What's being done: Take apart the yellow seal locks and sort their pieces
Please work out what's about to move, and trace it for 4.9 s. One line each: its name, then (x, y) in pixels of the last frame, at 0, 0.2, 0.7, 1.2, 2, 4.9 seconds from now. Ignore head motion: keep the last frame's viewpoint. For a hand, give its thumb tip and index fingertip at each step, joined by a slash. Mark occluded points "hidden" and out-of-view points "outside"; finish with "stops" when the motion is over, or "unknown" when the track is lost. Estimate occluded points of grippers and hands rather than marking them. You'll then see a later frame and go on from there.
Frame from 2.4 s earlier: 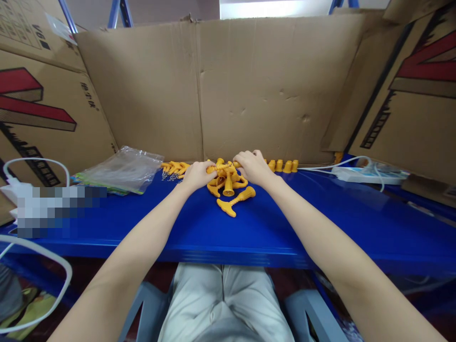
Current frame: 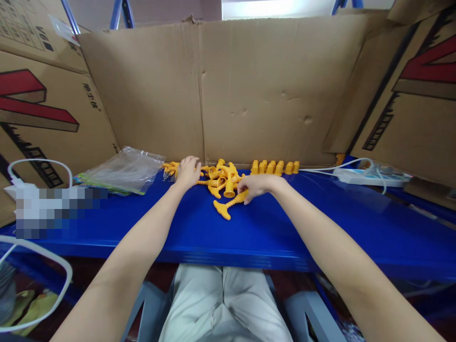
yellow T-handle with metal spiral: (223, 209) (220, 196) (218, 167) (217, 167) (214, 170) hidden
yellow flared sleeve: (242, 197) (242, 183) (239, 166) (240, 166) (235, 166) hidden
left hand: (199, 163)/(200, 160) (208, 159)/(211, 157) (220, 170)/(220, 161) (219, 170)/(218, 162) (217, 174)/(216, 167) (207, 167)/(211, 167)
right hand: (246, 203)/(239, 197) (243, 192)/(238, 186) (239, 168)/(238, 165) (239, 169)/(237, 166) (239, 164)/(234, 166) (226, 190)/(221, 189)

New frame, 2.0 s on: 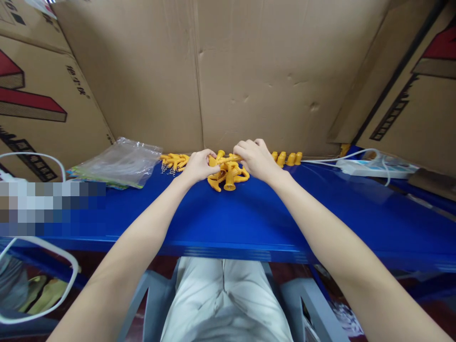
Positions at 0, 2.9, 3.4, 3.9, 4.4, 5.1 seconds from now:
yellow T-handle with metal spiral: hidden (231, 161) (233, 161) (227, 146) (231, 145) (223, 160)
yellow flared sleeve: (229, 181) (230, 183) (235, 181) (216, 163) (218, 165) (231, 161)
left hand: (216, 167)/(216, 159) (206, 159)/(210, 159) (224, 177)/(227, 176) (221, 162)/(221, 160) (222, 163)/(227, 147) (227, 173)/(228, 158)
right hand: (240, 156)/(234, 158) (226, 183)/(221, 182) (230, 189)/(228, 185) (234, 167)/(222, 158) (236, 165)/(223, 151) (236, 168)/(228, 163)

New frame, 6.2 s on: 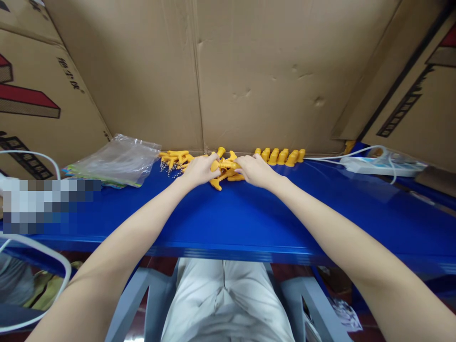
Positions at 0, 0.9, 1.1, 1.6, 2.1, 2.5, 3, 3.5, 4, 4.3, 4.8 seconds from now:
yellow T-handle with metal spiral: (214, 165) (194, 145) (181, 140) (173, 145) (175, 150) (174, 150) (175, 151) hidden hidden hidden hidden
yellow flared sleeve: (234, 164) (277, 140) (300, 146) (297, 161) (304, 162) (300, 160) stops
yellow T-handle with metal spiral: (216, 183) (216, 183) (216, 183) (216, 183) (216, 183) (216, 183) (216, 183) (216, 183) (216, 160) stops
yellow flared sleeve: hidden (232, 171) (232, 171) (232, 171) (232, 171) (232, 171) (232, 171) (231, 172) (235, 159) (236, 161) (234, 164)
left hand: (217, 170)/(218, 161) (193, 152)/(195, 145) (180, 146)/(183, 140) (171, 152)/(176, 149) (170, 158)/(177, 153) (172, 158)/(178, 152) (178, 153)/(180, 151) (217, 152)/(218, 155) (219, 164)/(218, 151) (218, 166)/(218, 152) (217, 167)/(217, 154)
right hand: (237, 168)/(235, 165) (273, 142)/(275, 138) (294, 146)/(298, 144) (294, 161)/(300, 159) (303, 160)/(304, 159) (300, 160)/(302, 159) (239, 169)/(236, 163) (231, 176)/(230, 172) (235, 163)/(233, 158) (239, 163)/(235, 159) (235, 166)/(234, 164)

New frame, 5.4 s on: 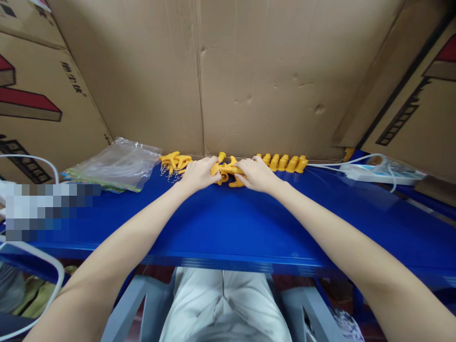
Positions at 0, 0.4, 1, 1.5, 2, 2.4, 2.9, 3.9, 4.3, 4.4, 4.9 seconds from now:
yellow T-handle with metal spiral: (215, 169) (211, 168) (190, 137) (172, 139) (178, 146) (176, 155) (175, 157) hidden hidden hidden hidden
yellow flared sleeve: (236, 170) (245, 166) (264, 151) (289, 157) (262, 170) stops
yellow T-handle with metal spiral: (194, 177) (194, 177) (194, 177) (194, 177) (194, 177) (194, 177) (194, 177) (194, 177) (196, 175) (205, 168) (218, 168)
yellow flared sleeve: hidden hidden (214, 180) (214, 180) (214, 180) (214, 180) (214, 180) (213, 181) (217, 174) (223, 166) (236, 166)
left hand: (218, 173)/(218, 164) (212, 170)/(211, 163) (186, 145)/(193, 138) (174, 149)/(179, 143) (181, 156)/(183, 152) (182, 159)/(182, 154) (181, 157)/(179, 151) (125, 161)/(103, 152) (195, 168)/(196, 160) (208, 172)/(208, 163) (220, 168)/(221, 160)
right hand: (237, 174)/(236, 171) (244, 169)/(242, 165) (261, 155)/(263, 151) (285, 158)/(289, 158) (259, 168)/(262, 167) (262, 170)/(262, 165) (240, 169)/(238, 166) (215, 182)/(213, 179) (217, 177)/(216, 173) (224, 170)/(222, 166) (239, 170)/(237, 166)

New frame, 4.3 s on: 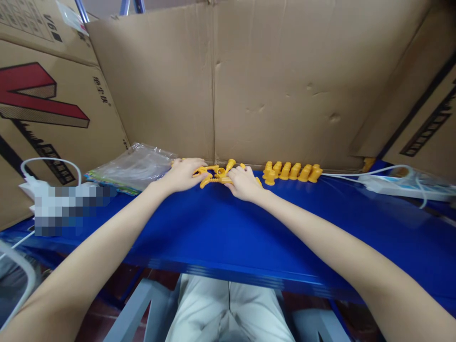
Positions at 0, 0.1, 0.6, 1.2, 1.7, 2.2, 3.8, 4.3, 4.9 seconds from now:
yellow T-handle with metal spiral: (206, 181) (215, 174) (228, 174) (226, 176) (226, 175) (227, 176) (188, 154) (190, 162) hidden
yellow flared sleeve: (227, 181) (233, 173) (247, 173) (247, 175) (252, 175) (251, 176) (281, 177) hidden hidden
left hand: (206, 174)/(207, 166) (219, 178)/(219, 169) (231, 175)/(232, 167) (229, 178)/(229, 169) (230, 178)/(229, 169) (230, 178)/(230, 170) (196, 164)/(196, 158) (202, 162)/(201, 155) (219, 169)/(224, 168)
right hand: (227, 183)/(226, 179) (234, 177)/(232, 173) (249, 178)/(247, 174) (251, 179)/(248, 174) (252, 178)/(248, 170) (252, 179)/(249, 174) (279, 175)/(280, 173) (261, 176)/(258, 172) (254, 181)/(249, 176)

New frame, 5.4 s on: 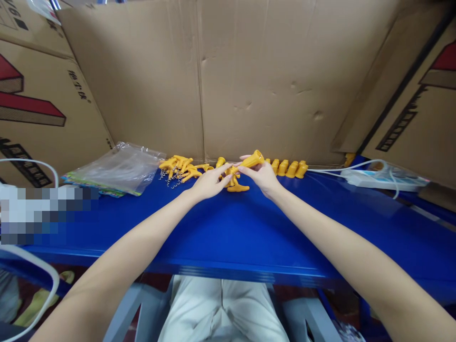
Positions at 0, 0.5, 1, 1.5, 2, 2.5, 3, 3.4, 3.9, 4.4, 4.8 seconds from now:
yellow T-handled seal lock with sleeve: (241, 166) (232, 174) stops
left hand: (231, 176)/(234, 165) (221, 177)/(224, 165) (221, 179)/(223, 166) (220, 177)/(223, 167) (221, 181)/(222, 172) (224, 179)/(225, 171) (222, 180)/(223, 172) (220, 183)/(220, 175) (224, 180)/(225, 172) (223, 180)/(223, 171) (224, 183)/(223, 176)
right hand: (238, 167)/(240, 158) (237, 176)/(236, 173) (237, 179)/(234, 175) (239, 174)/(237, 172) (238, 177)/(236, 174) (238, 180)/(235, 178) (240, 175)/(240, 175) (238, 179)/(238, 177) (238, 181)/(234, 180) (239, 178)/(238, 177) (244, 173)/(239, 175)

